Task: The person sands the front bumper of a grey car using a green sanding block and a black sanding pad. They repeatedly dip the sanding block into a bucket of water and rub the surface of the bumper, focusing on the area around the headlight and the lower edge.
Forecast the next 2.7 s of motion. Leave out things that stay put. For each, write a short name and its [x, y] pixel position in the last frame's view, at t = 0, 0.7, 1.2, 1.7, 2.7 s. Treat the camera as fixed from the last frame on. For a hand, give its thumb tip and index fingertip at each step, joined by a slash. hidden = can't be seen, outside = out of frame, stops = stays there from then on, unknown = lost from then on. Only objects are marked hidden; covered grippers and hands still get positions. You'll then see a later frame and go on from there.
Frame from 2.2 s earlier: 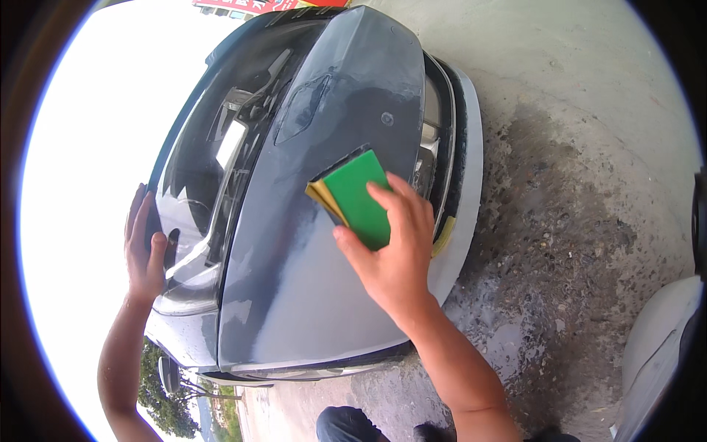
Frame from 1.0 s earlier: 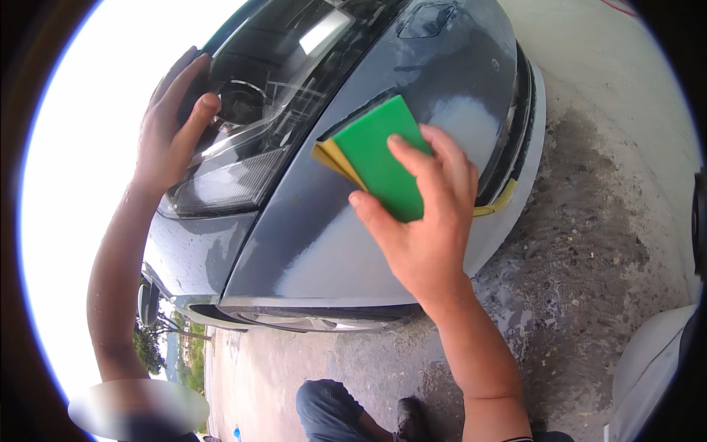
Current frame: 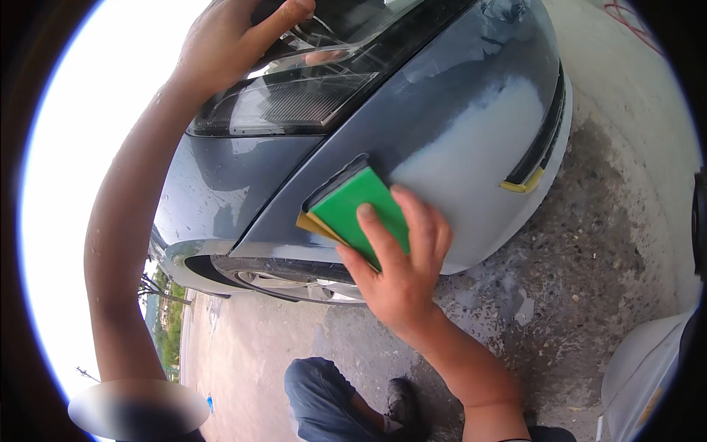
green sanding block with black and yellow sandpaper: [353, 212] [360, 239] [405, 233] [457, 210] [492, 187]
left hand: [321, 22]/outside [323, 20]/outside [315, 16]/outside [293, 12]/outside [252, 20]/outside
right hand: [361, 235]/[381, 196] [357, 256]/[370, 224] [400, 249]/[423, 218] [437, 226]/[478, 200] [461, 195]/[507, 181]

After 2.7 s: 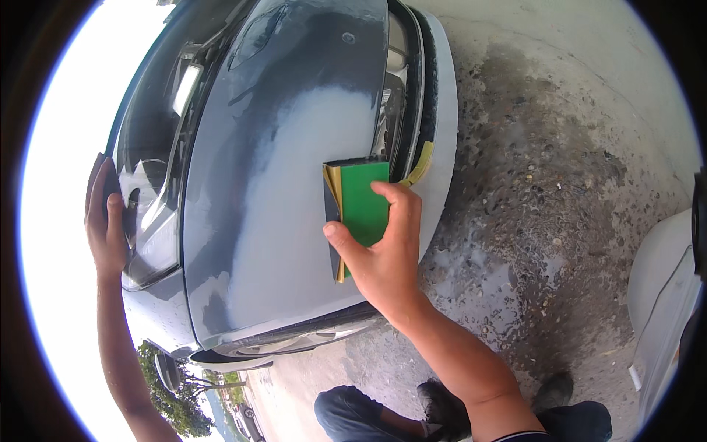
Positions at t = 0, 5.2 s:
green sanding block with black and yellow sandpaper: [356, 210] [351, 145]
right hand: [326, 235]/[370, 193] [368, 188]/[362, 110]

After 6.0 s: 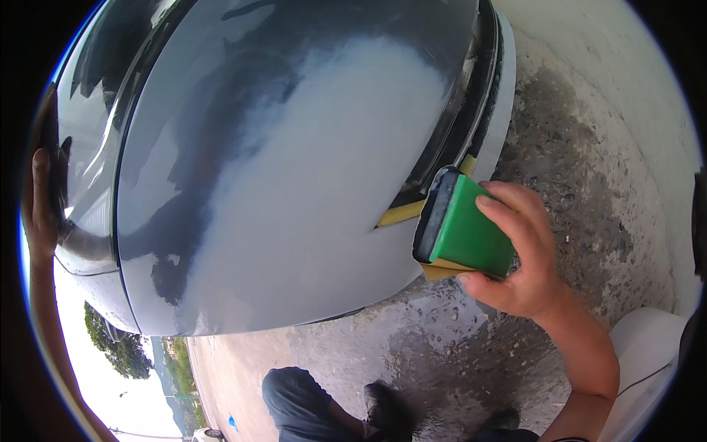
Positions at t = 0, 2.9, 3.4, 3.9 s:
green sanding block with black and yellow sandpaper: [462, 230] [447, 218] [460, 191] [425, 233]
right hand: [469, 261]/[485, 188] [430, 221]/[469, 200] [439, 201]/[483, 176] [398, 255]/[451, 220]

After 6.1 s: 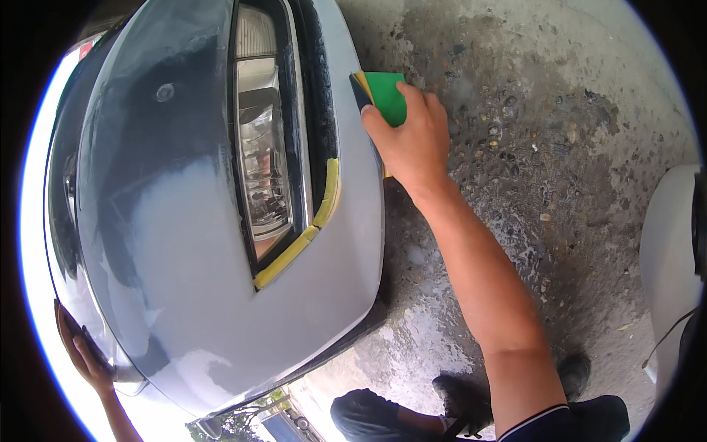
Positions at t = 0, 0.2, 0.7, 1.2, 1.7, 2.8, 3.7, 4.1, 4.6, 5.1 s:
green sanding block with black and yellow sandpaper: [381, 105] [372, 233] [357, 222] [334, 262] [360, 229] [329, 318] [341, 282] [379, 278] [384, 275] [387, 260]
left hand: [73, 339]/[59, 305] [74, 340]/[60, 307] [73, 340]/[59, 306] [72, 340]/[58, 305] [73, 338]/[59, 305] [70, 335]/[57, 301] [68, 332]/[56, 301] [65, 325]/[53, 294] [67, 329]/[54, 296] [66, 330]/[54, 298]
right hand: [373, 115]/[397, 91] [352, 253]/[380, 211] [342, 242]/[364, 199] [335, 294]/[340, 250] [367, 256]/[362, 216] [324, 341]/[335, 306] [330, 308]/[350, 270] [379, 273]/[389, 252] [384, 264]/[386, 255] [387, 242]/[388, 234]

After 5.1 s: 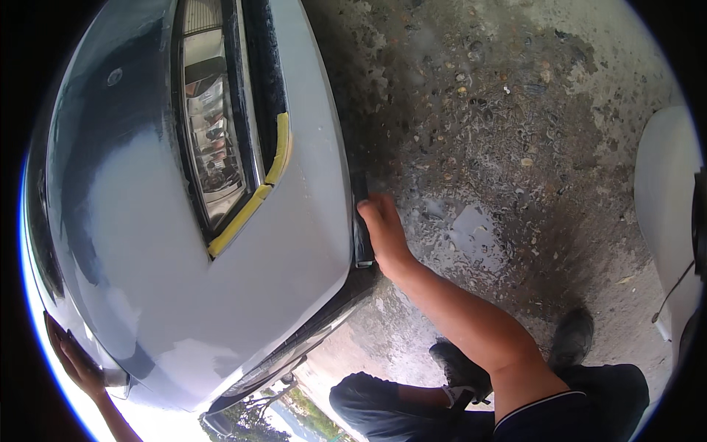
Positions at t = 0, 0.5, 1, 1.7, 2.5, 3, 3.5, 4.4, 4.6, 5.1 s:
green sanding block with black and yellow sandpaper: [362, 221] [367, 242] [376, 286] hidden hidden hidden hidden [195, 422] [204, 412] [226, 434]
left hand: [60, 343]/[46, 314] [60, 326]/[48, 301] [71, 336]/[52, 317] [436, 390]/[434, 366] [444, 386]/[439, 365] [432, 393]/[428, 360] outside/[359, 426] [202, 399]/[199, 385] [205, 418]/[197, 400] [211, 428]/[217, 417]
right hand: [360, 201]/[361, 194] [369, 224]/[368, 221] [370, 267]/[368, 272] unknown

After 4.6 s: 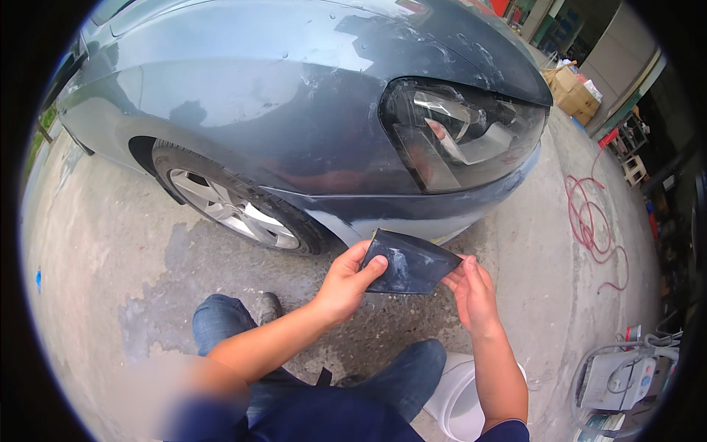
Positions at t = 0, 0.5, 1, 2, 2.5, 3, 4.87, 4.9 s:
green sanding block with black and yellow sandpaper: [407, 264] [372, 274] [372, 271] [382, 235] [348, 236] [380, 232] [392, 234] [401, 233]
left hand: [385, 256]/[393, 246] [363, 258]/[365, 256] [352, 272]/[352, 267] [347, 203]/[359, 215] [307, 199]/[328, 205] [341, 202]/[362, 206] [353, 200]/[369, 208] [363, 200]/[377, 209]
right hand: [466, 257]/[451, 254] [385, 276]/[380, 254] [409, 271]/[415, 236] [423, 193]/[408, 194] [394, 199]/[379, 200] [417, 196]/[401, 197] [431, 200]/[417, 201] [438, 199]/[423, 201]

